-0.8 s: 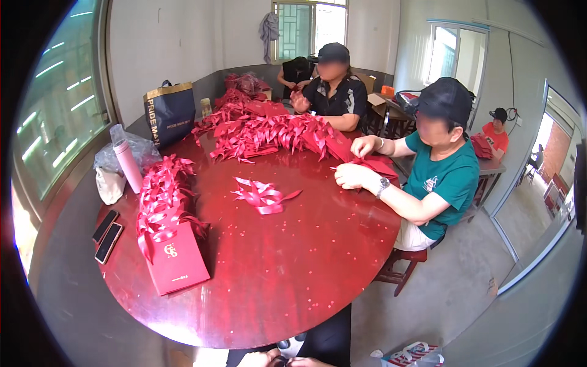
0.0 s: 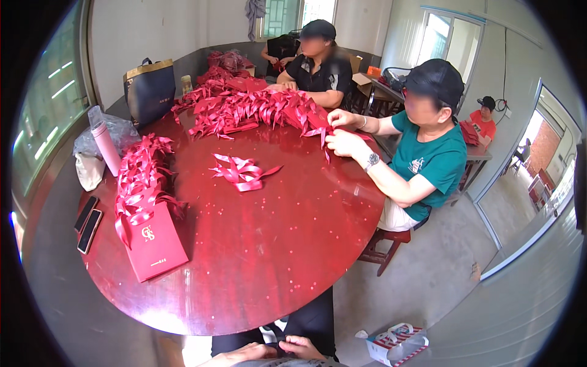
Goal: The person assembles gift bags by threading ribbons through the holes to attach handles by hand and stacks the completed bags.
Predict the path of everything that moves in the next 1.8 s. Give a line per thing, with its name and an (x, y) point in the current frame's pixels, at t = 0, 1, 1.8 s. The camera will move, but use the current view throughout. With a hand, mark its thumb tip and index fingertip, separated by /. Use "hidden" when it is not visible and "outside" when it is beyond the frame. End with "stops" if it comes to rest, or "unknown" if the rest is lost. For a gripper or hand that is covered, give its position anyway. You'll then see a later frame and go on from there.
left hand: (262, 359)/(266, 357) (286, 359)/(292, 355) (291, 364)/(294, 355)
right hand: (278, 344)/(283, 350) (307, 362)/(295, 358) (310, 363)/(299, 356)

